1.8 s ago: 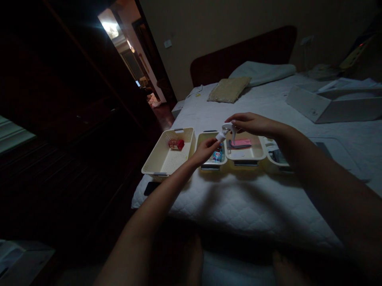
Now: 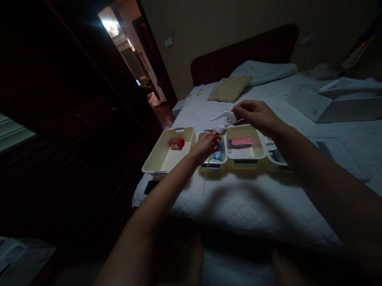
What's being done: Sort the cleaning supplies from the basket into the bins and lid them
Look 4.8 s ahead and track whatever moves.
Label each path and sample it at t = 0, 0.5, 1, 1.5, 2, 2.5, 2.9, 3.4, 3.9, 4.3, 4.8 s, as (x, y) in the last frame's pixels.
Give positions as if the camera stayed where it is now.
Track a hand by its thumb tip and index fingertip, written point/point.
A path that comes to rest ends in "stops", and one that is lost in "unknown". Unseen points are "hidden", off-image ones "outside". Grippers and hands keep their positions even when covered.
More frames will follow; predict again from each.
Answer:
white spray trigger head with tube: (227, 120) (225, 120) (242, 110) (244, 113) (266, 110) (297, 107) (308, 123) (296, 136) (295, 137) (291, 136) (288, 136)
left hand: (218, 128)/(217, 137) (220, 128)/(220, 135) (219, 150)/(216, 148) (218, 158)/(217, 155) (223, 149)/(221, 149) (257, 150)/(258, 151) (279, 158)/(281, 161) (287, 161)/(287, 163) (288, 157)/(284, 161) (288, 159)/(285, 161) (285, 160)/(286, 162)
right hand: (229, 107)/(233, 113) (225, 116)/(228, 117) (243, 106)/(246, 106) (244, 110)/(247, 110) (267, 106)/(270, 105) (295, 102)/(293, 103) (303, 120)/(299, 120) (295, 134)/(293, 134) (294, 137)/(292, 138) (292, 135)/(291, 136) (289, 135)/(288, 135)

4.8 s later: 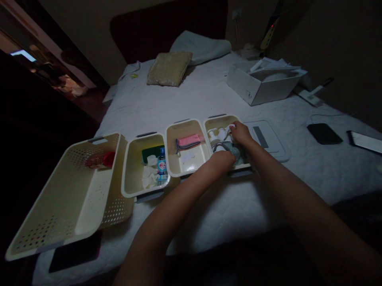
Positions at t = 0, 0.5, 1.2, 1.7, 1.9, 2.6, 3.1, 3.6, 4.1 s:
right hand: (231, 126)/(230, 126) (230, 131)/(228, 132) (232, 131)/(229, 132) (237, 128)/(232, 121) (234, 127)/(230, 121) (148, 162)/(151, 158) (93, 192)/(100, 185) (106, 201)/(107, 191) (118, 209)/(118, 203)

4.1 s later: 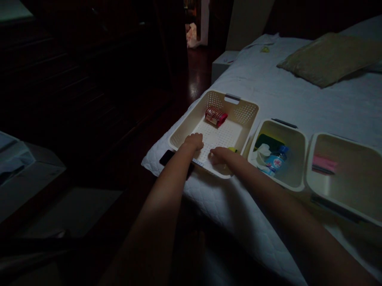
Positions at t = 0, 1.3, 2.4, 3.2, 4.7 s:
white cloth glove: (204, 157) (212, 160) hidden hidden hidden
left hand: (201, 143)/(200, 139) (199, 146)/(199, 142) (345, 115)/(313, 108) outside outside

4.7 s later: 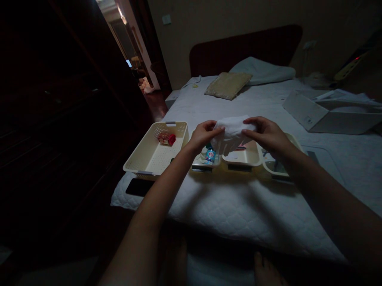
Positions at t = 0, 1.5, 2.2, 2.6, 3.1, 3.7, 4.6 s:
white cloth glove: (230, 133) (228, 137) (226, 139) (224, 144) (228, 147) (226, 149) (221, 147)
left hand: (227, 128)/(222, 127) (228, 131)/(221, 126) (222, 138)/(219, 126) (224, 141)/(222, 131) (224, 136)/(219, 127) (230, 152)/(229, 140) (225, 149)/(223, 141)
right hand: (241, 132)/(242, 123) (234, 130)/(236, 128) (232, 136)/(235, 132) (229, 139)/(229, 139) (228, 140)/(228, 143) (226, 145)/(224, 142) (228, 145)/(225, 135)

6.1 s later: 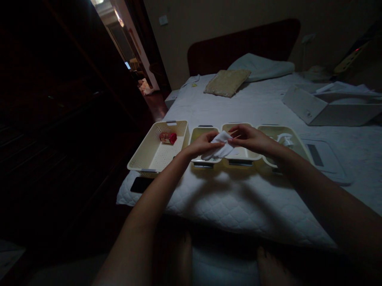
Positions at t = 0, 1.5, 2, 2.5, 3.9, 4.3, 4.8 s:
white cloth glove: (221, 145) (227, 131) (230, 135) (229, 135) (224, 140) (235, 142) (268, 141)
left hand: (225, 145)/(226, 140) (222, 136)/(219, 132) (224, 141)/(222, 138) (223, 141)/(222, 138) (220, 141)/(219, 134) (233, 142)/(228, 139) (268, 141)/(265, 142)
right hand: (227, 142)/(228, 136) (228, 137)/(227, 135) (229, 137)/(230, 134) (232, 140)/(230, 134) (222, 141)/(223, 137) (234, 141)/(234, 140) (270, 138)/(274, 133)

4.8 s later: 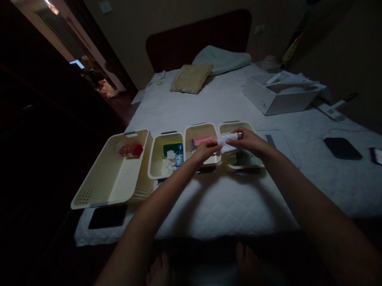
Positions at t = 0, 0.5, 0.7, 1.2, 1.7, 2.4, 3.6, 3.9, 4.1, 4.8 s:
white cloth glove: (228, 142) (244, 144) (241, 144) (240, 145) (240, 144) (247, 140) (247, 140) (247, 140) (247, 140) hidden
left hand: (224, 147)/(222, 147) (243, 145)/(241, 140) (241, 146)/(240, 143) (243, 146)/(239, 146) (242, 145)/(237, 142) (201, 147)/(201, 145) (114, 181)/(115, 176) (116, 179)/(118, 173) (114, 175)/(115, 170) (124, 171)/(125, 168)
right hand: (226, 143)/(229, 136) (247, 141)/(251, 138) (245, 142)/(248, 142) (248, 143)/(245, 145) (248, 144)/(245, 145) (218, 142)/(221, 141) (126, 181)/(129, 175) (128, 179)/(131, 172) (129, 172)/(132, 167) (124, 161)/(127, 153)

